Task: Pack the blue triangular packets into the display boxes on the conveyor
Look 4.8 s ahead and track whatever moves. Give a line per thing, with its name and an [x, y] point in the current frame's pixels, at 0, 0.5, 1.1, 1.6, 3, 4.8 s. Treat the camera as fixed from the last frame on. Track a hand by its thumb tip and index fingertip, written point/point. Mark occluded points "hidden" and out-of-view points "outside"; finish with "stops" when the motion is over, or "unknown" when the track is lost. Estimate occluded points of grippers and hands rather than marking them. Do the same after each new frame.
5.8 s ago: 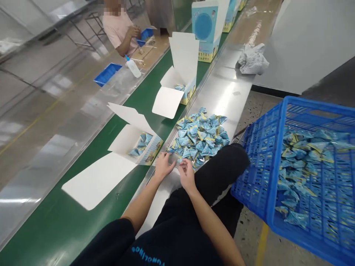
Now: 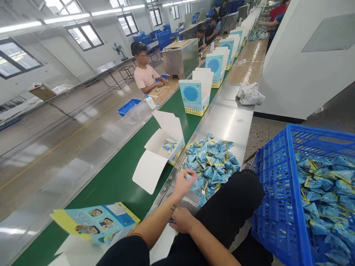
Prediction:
blue triangular packet: [189, 177] [173, 169] [157, 160] [144, 153] [177, 196] [173, 171]
blue triangular packet: [172, 220] [171, 213] [181, 191] hidden [186, 194] [180, 179]
left hand: [199, 179]/[200, 179] [183, 170]/[182, 171] [176, 202]/[172, 184] [151, 165]/[144, 161] [182, 203]/[178, 194] [181, 178]/[179, 178]
right hand: [170, 223]/[166, 215] [172, 226]/[166, 215] [176, 195]/[177, 187] [170, 200]/[169, 194] [183, 192]/[186, 186] [194, 185]/[188, 180]

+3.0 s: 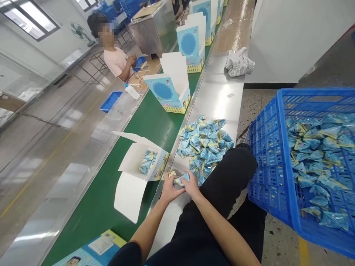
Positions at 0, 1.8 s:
blue triangular packet: [177, 182] [169, 160]
blue triangular packet: [185, 178] [176, 166]
left hand: [182, 186]/[177, 180] [177, 165]/[176, 165]
right hand: [182, 177]/[184, 171] [190, 169]/[185, 165]

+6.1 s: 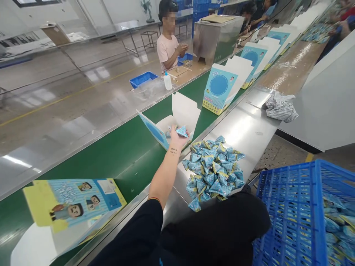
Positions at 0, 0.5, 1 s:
blue triangular packet: [182, 132] [175, 125] hidden
left hand: [174, 125]/[182, 128] [165, 123]/[167, 127] [202, 165]/[199, 154]

